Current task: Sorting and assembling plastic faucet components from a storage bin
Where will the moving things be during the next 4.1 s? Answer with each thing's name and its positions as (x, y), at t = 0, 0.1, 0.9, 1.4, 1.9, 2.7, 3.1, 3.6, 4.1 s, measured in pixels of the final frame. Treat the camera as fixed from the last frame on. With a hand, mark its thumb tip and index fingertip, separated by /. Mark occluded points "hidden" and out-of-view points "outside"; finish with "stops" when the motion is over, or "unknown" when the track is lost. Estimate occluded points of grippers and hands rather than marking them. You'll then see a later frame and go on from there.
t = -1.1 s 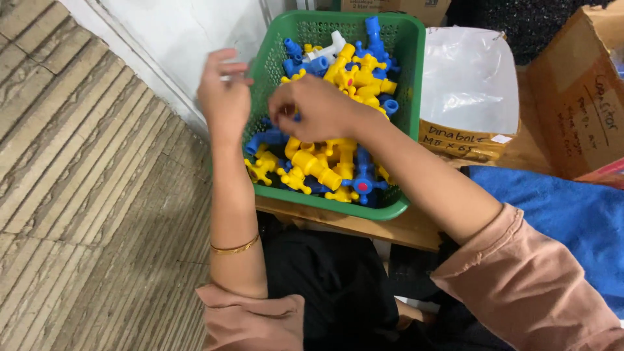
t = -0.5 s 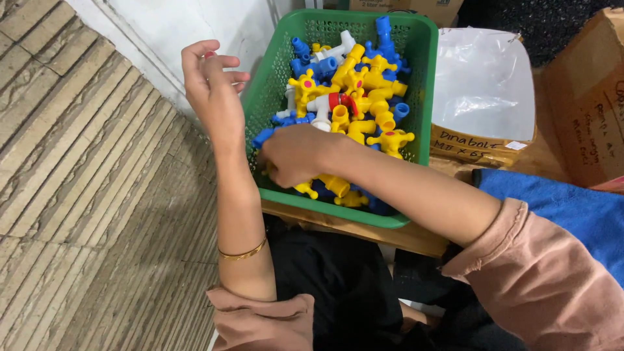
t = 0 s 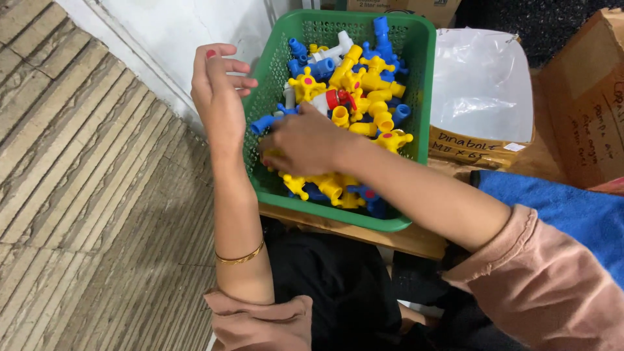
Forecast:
yellow plastic faucet: (271, 156) (267, 156) (278, 105) (284, 84) (294, 86) stops
yellow plastic faucet: (300, 181) (300, 181) (300, 181) (300, 181) (278, 167) (294, 150) (301, 118) (309, 101) (316, 99)
blue plastic faucet: (273, 121) (273, 121) (273, 121) (273, 121) (273, 121) (273, 121) (273, 121) (273, 121) (294, 161)
white faucet with red handle: (323, 101) (323, 101) (323, 101) (323, 101) (323, 101) (323, 101) (371, 89) (388, 90) (390, 91)
left hand: (212, 58)/(237, 55) (213, 56)/(241, 56) (234, 51)/(273, 60) (274, 78)/(276, 83) (259, 104)/(271, 78) (254, 93)/(264, 75) (266, 119)/(289, 98) (271, 141)/(285, 111) (286, 143)/(295, 118)
right hand: (267, 158)/(262, 151) (271, 165)/(265, 155) (292, 68)/(287, 72) (301, 58)/(301, 55) (279, 191)/(263, 108) (298, 138)/(289, 119) (323, 86)/(314, 80) (336, 77)/(326, 57) (342, 64)/(329, 57)

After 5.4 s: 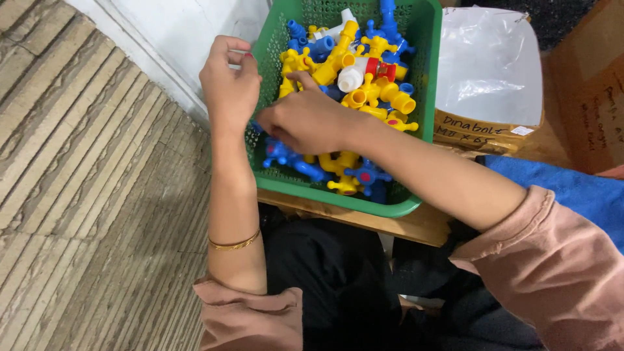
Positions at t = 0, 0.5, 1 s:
blue plastic faucet: (293, 159) (295, 161) (287, 131)
right hand: (280, 129)/(280, 136) (287, 145)/(266, 159) (275, 109)/(256, 111)

